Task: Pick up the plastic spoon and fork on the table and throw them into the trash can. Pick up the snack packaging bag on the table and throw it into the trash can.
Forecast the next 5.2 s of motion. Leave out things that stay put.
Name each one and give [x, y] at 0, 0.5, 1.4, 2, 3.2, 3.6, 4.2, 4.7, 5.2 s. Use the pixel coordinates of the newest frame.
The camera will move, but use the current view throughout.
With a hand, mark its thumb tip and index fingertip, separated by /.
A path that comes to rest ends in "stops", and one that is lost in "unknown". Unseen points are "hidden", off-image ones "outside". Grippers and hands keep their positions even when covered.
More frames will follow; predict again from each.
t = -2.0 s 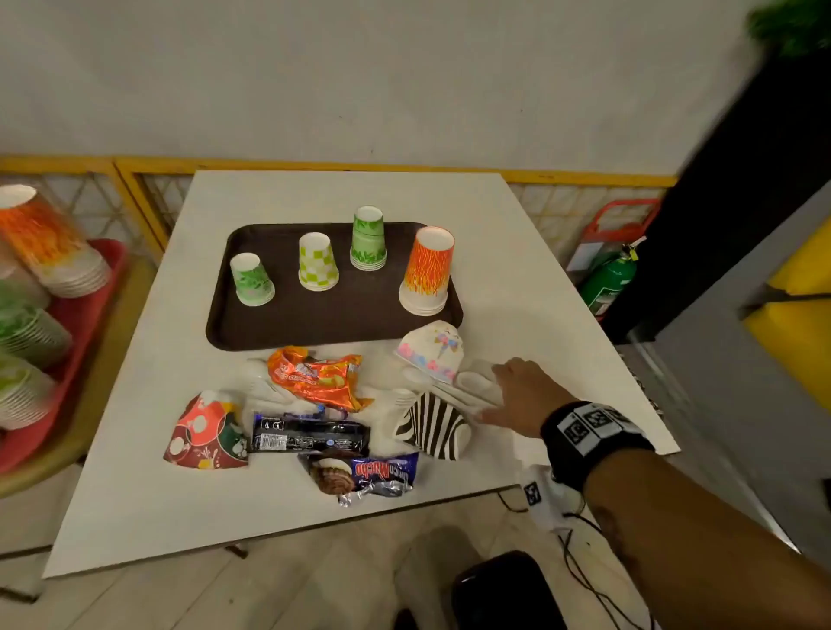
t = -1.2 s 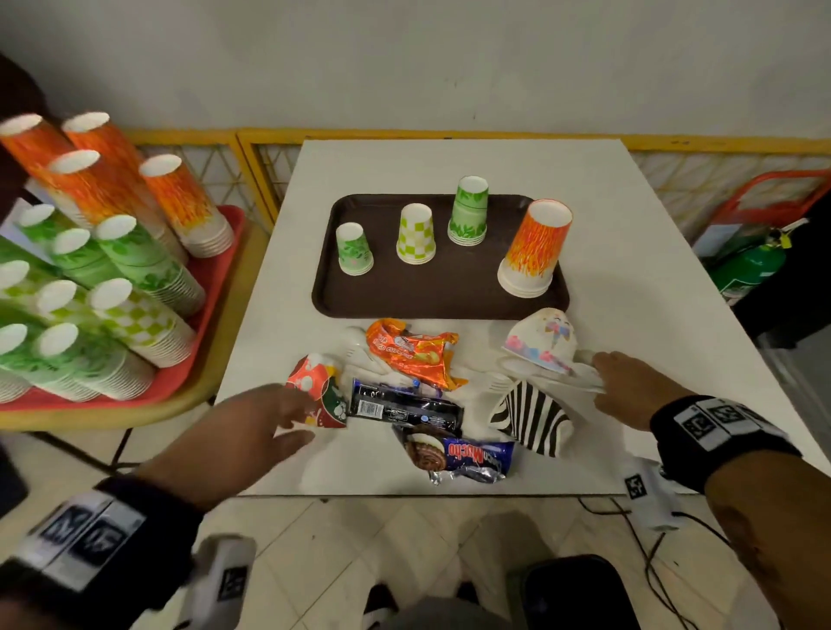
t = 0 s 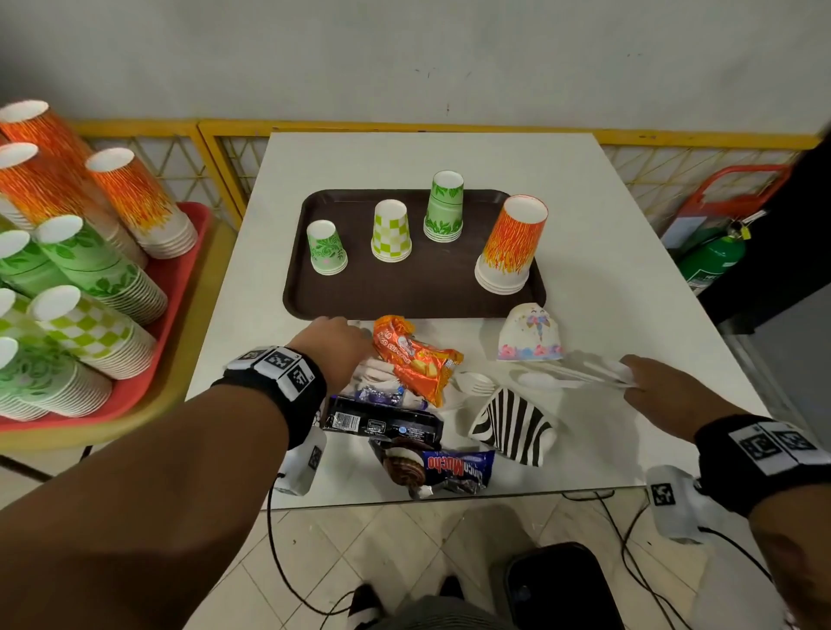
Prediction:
bunch of white plastic cutlery: [587, 372] [605, 368] [757, 393] outside hidden hidden hidden hidden hidden
small bunch of white plastic cutlery: [373, 372] [366, 327] [661, 397] hidden hidden hidden hidden hidden hidden
orange snack wrapper: [415, 357] [415, 357] [415, 357] [415, 357] [415, 357] [415, 357] [415, 357] [420, 340] [424, 322]
left hand: [347, 366]/[367, 345] [338, 331]/[338, 329] [701, 400]/[722, 418] outside [638, 624]/[631, 608] unknown
right hand: [629, 389]/[627, 373] [625, 390]/[633, 381] [727, 430]/[728, 428] outside outside unknown

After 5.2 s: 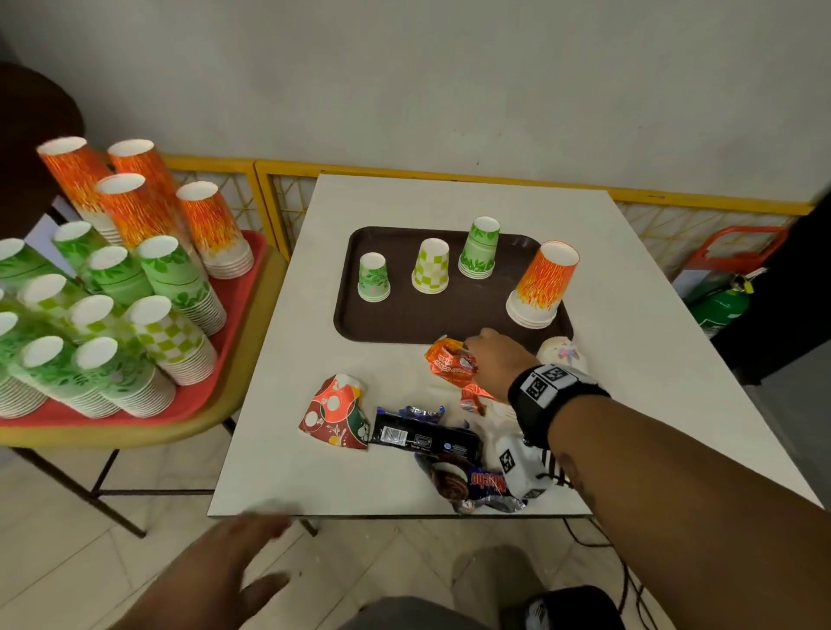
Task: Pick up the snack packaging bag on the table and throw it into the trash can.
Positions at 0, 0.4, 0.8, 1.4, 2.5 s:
orange snack wrapper: [474, 346] [473, 334] [530, 308] [520, 310] outside
black and blue snack wrappers: [441, 455] [441, 455] [468, 448] [458, 393] outside

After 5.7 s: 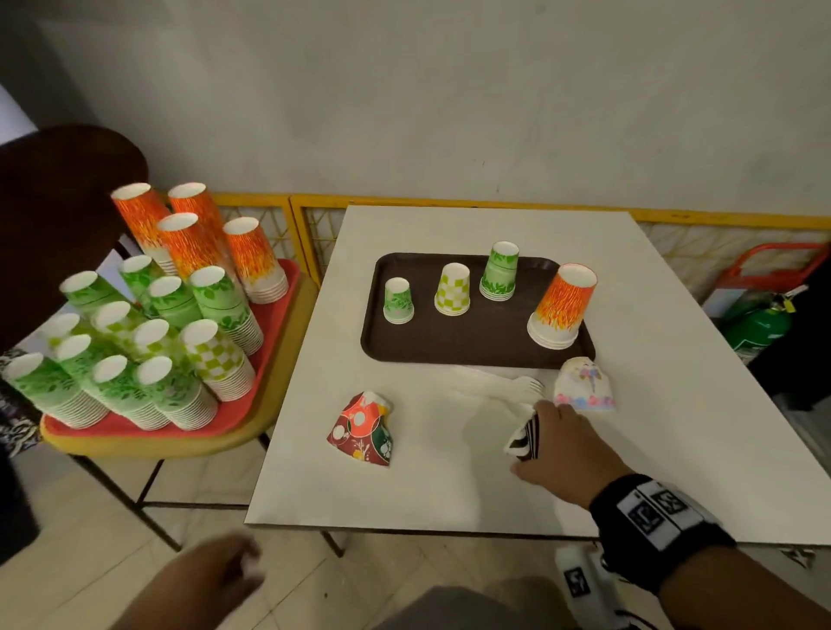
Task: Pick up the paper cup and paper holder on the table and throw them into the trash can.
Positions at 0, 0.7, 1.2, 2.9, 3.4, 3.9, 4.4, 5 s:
white plastic fork and spoon pair: [500, 390] [500, 390] [500, 390] [500, 390] [500, 390] [500, 390] [500, 390] [521, 400]
flattened zebra-striped paper cup: hidden [493, 400] [754, 447] hidden hidden hidden hidden hidden
flattened red patterned paper cup: [362, 429] [400, 446] [681, 489] hidden hidden hidden hidden hidden
flattened white paper cup with pastel print: [584, 384] [584, 384] [584, 384] [584, 384] [584, 384] [584, 384] [594, 391] [606, 400]

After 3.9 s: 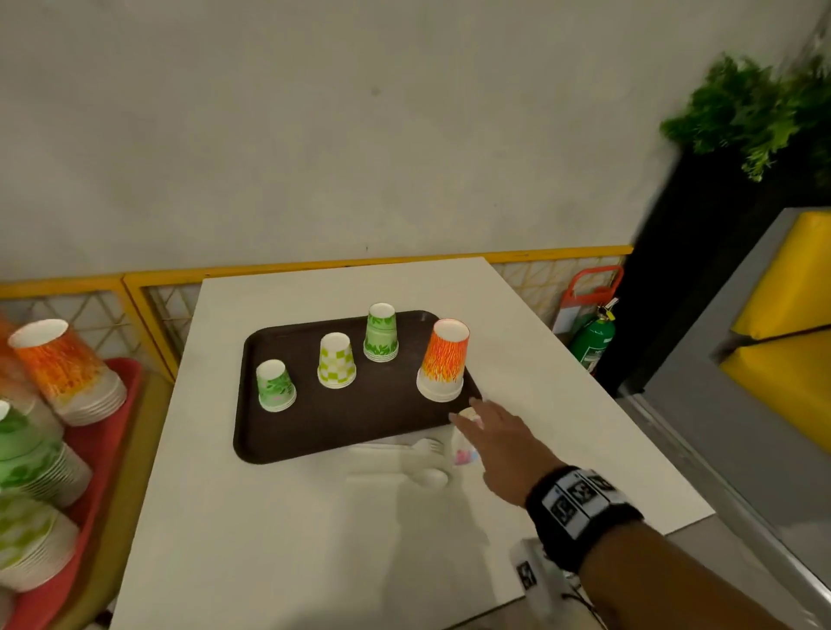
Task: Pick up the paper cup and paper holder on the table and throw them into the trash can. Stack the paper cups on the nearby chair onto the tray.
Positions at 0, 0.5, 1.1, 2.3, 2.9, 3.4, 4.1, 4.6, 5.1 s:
white plastic fork and spoon pair: [408, 462] [408, 462] [422, 466] outside outside hidden hidden hidden hidden
flattened white paper cup with pastel print: [465, 444] [479, 447] [498, 449] outside outside outside hidden hidden hidden

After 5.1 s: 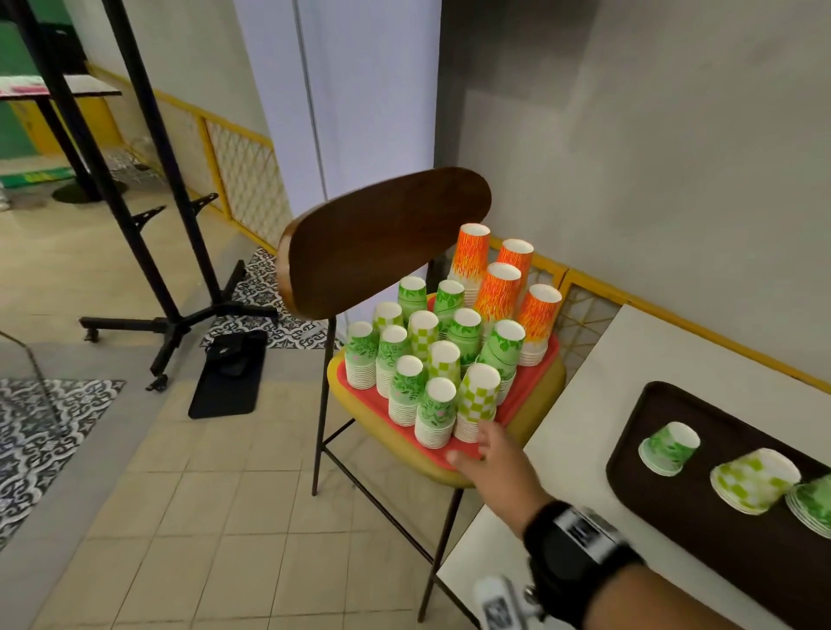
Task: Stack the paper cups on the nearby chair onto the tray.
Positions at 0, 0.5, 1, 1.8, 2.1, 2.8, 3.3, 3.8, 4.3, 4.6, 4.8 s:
stack of small green leaf-print cups: [436, 413] hidden hidden [454, 418] [457, 417] [464, 420] [553, 389] [709, 389] [672, 428] [669, 450] [669, 450]
stack of small green leaf-print cups: [408, 391] [408, 391] [408, 391] [410, 384] [411, 383] [425, 392] [507, 360] [642, 341] [664, 358] hidden hidden

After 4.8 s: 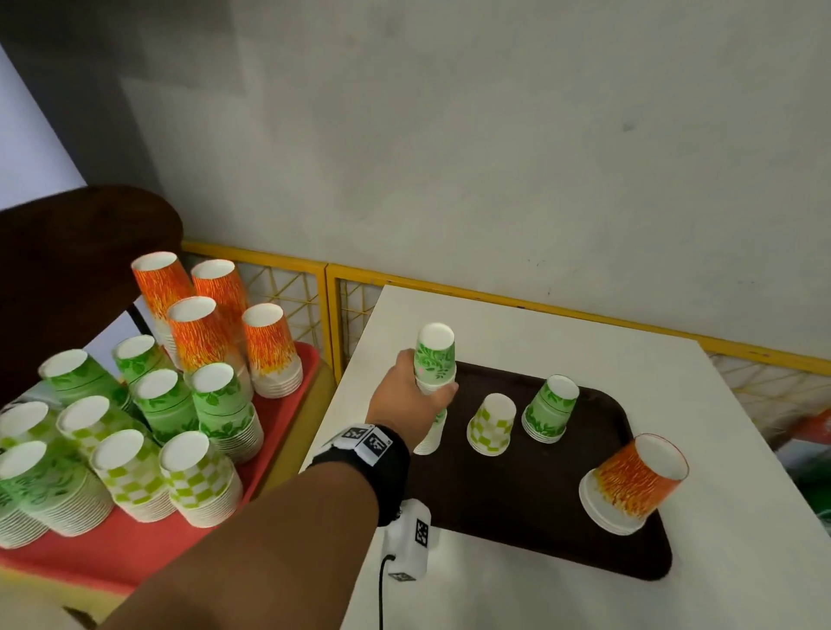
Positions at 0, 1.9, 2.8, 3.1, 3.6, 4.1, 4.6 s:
stack of small green leaf-print cups: [52, 488] [52, 488] [66, 474] [70, 470] [74, 481] [64, 487] [51, 459]
stack of small green leaf-print cups: [10, 520] [10, 520] [10, 520] [10, 520] [0, 492] outside outside

